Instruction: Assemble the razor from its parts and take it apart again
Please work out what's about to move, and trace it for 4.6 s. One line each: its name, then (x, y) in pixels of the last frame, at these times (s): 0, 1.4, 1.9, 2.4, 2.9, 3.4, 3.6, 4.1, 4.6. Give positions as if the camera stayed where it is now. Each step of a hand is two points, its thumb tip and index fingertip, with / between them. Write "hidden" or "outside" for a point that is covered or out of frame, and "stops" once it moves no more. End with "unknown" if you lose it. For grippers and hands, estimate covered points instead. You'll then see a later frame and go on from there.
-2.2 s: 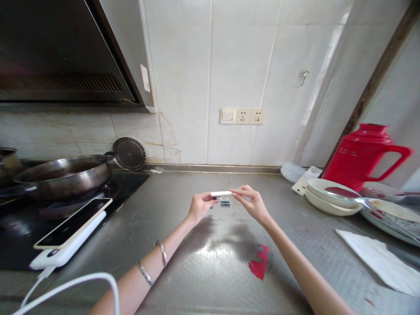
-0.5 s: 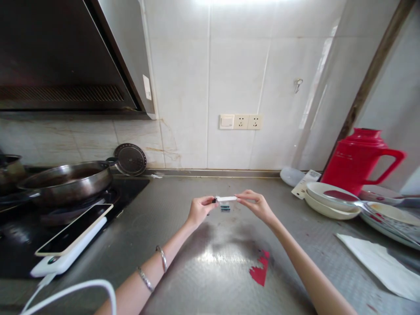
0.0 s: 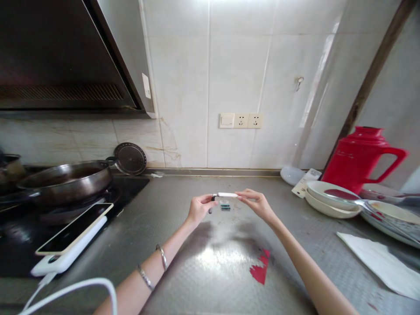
white toothbrush: (234, 195) (227, 210) (228, 214) (228, 215) (225, 212) (221, 216) (223, 215) (236, 197) (238, 196)
left hand: (218, 203)/(217, 199) (212, 197)/(214, 200) (214, 198)/(215, 202) (214, 198)/(214, 203) (213, 200)/(215, 203) (215, 202)/(216, 203) (215, 201)/(216, 203) (208, 194)/(214, 197) (215, 198)/(217, 203)
right hand: (239, 198)/(234, 194) (226, 222)/(226, 207) (227, 224)/(228, 209) (228, 226)/(230, 211) (221, 225)/(225, 211) (219, 228)/(224, 213) (219, 228)/(224, 213) (238, 202)/(228, 209) (242, 194)/(248, 208)

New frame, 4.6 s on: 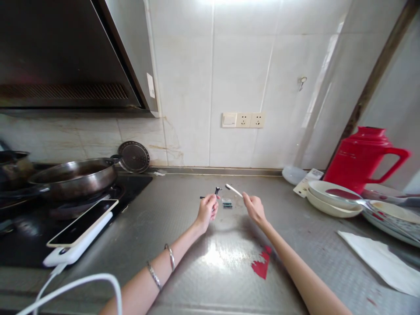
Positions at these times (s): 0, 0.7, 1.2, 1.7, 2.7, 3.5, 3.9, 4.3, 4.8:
white toothbrush: (240, 194) (238, 199) (241, 197) (245, 195) (241, 198) (220, 223) (220, 224) (219, 222) (231, 214)
black and silver razor handle: (215, 198) (218, 202) (220, 204) (220, 207) (216, 205) (212, 207) stops
left hand: (218, 196)/(219, 200) (219, 198)/(220, 208) (221, 200)/(221, 209) (217, 193)/(223, 209) (217, 194)/(215, 213) (213, 193)/(212, 210) unknown
right hand: (244, 193)/(250, 206) (241, 195)/(248, 209) (245, 194)/(247, 208) (250, 191)/(254, 205) (245, 191)/(256, 204) (223, 227)/(217, 232) (222, 229)/(218, 234) (222, 227)/(217, 233) (229, 213)/(225, 214)

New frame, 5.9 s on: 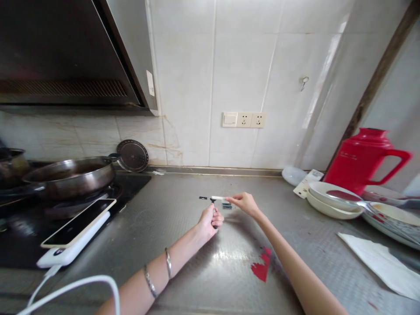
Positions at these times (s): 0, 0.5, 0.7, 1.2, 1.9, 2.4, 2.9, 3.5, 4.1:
white toothbrush: (226, 199) (227, 198) (231, 196) (234, 192) (222, 222) stops
black and silver razor handle: (214, 213) (215, 213) (216, 214) (213, 205) (211, 204) stops
left hand: (214, 205)/(215, 210) (214, 205)/(215, 210) (216, 204)/(217, 210) (216, 192)/(216, 203) (214, 192)/(214, 202) (215, 191)/(215, 200) (209, 188)/(214, 195) stops
right hand: (227, 197)/(233, 205) (228, 195)/(231, 204) (231, 195)/(233, 201) (234, 193)/(233, 204) (222, 214)/(224, 219) (224, 207)/(226, 216) (213, 204)/(212, 210) (233, 193)/(233, 197) (228, 204)/(227, 204)

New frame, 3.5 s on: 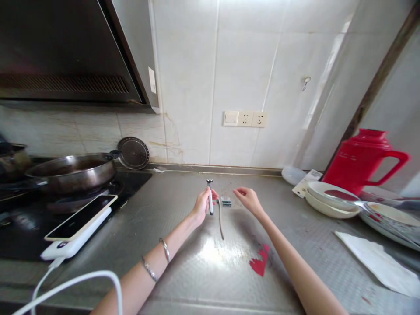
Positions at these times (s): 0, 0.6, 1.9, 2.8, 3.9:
black and silver razor handle: (211, 199) (210, 199) (209, 202) (220, 201) (220, 202)
dark razor blade cartridge: (226, 201) (226, 201) (225, 190) (223, 187) (220, 188)
left hand: (211, 186)/(215, 193) (211, 188)/(215, 194) (213, 191)/(216, 196) (224, 201)/(225, 201) (224, 201)/(224, 202)
right hand: (233, 191)/(233, 195) (228, 202)/(226, 202) (226, 190)/(224, 191) (228, 190)/(226, 188) (226, 190)/(223, 187)

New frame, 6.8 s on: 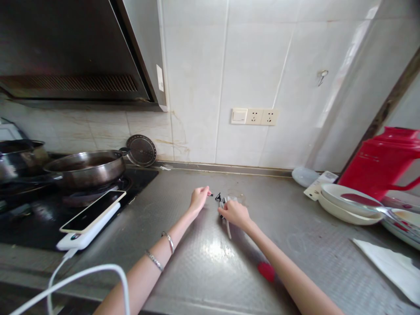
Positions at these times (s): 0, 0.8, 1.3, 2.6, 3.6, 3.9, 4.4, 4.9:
black and silver razor handle: (220, 208) (219, 210) (219, 210) (219, 210) (220, 211) (221, 210) (221, 210) (232, 199)
dark razor blade cartridge: (211, 194) (211, 194) (210, 194) (228, 197) (233, 200) stops
dark razor blade cartridge: (218, 197) (219, 197) (219, 197) hidden (221, 196) (221, 197) (221, 197) (231, 186)
left hand: (209, 187)/(211, 195) (209, 193)/(210, 193) (211, 194)/(210, 197) (224, 193)/(225, 197) (223, 202)/(219, 207) (224, 205)/(219, 209) (222, 207)/(219, 209) (232, 200)/(228, 203)
right hand: (222, 209)/(225, 216) (238, 196)/(241, 204) (242, 194)/(245, 203) (231, 199)/(229, 196) (239, 200)/(237, 201) (238, 200)/(236, 201) (239, 198)/(237, 200) (233, 190)/(232, 190)

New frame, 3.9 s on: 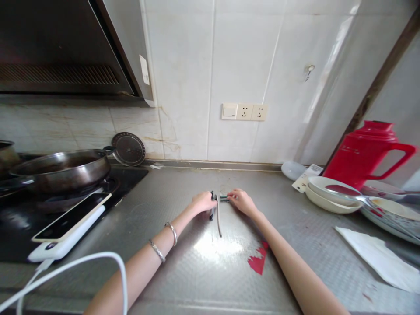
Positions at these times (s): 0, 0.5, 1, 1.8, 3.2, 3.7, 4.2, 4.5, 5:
white toothbrush: (218, 216) (218, 216) (218, 216) (220, 220) (237, 201) (287, 202) (284, 205) (285, 199) (285, 199)
black and silver razor handle: (212, 207) (212, 207) (222, 196) (266, 199) (278, 200) stops
dark razor blade cartridge: (224, 197) (224, 197) (224, 197) (224, 197) (224, 197) (224, 197) (225, 196) (226, 196) (243, 202)
dark razor blade cartridge: (213, 194) (212, 194) (222, 183) (257, 187) (260, 190) stops
clear plastic cartridge case: (224, 198) (224, 198) (224, 198) (224, 198) (224, 198) (224, 198) (225, 197) (225, 196) (243, 203)
left hand: (216, 202)/(211, 207) (213, 204)/(211, 206) (223, 197)/(220, 200) (221, 206)/(217, 209) (230, 194)/(225, 200) (225, 198)/(223, 192) (222, 200)/(225, 192) (221, 200)/(226, 191) (240, 210)/(245, 193)
right hand: (229, 197)/(227, 198) (230, 194)/(228, 196) (224, 187)/(224, 187) (261, 192)/(259, 190) (229, 186)/(230, 186) (274, 189)/(273, 191) (270, 196)/(268, 196) (271, 190)/(268, 192) (249, 214)/(243, 194)

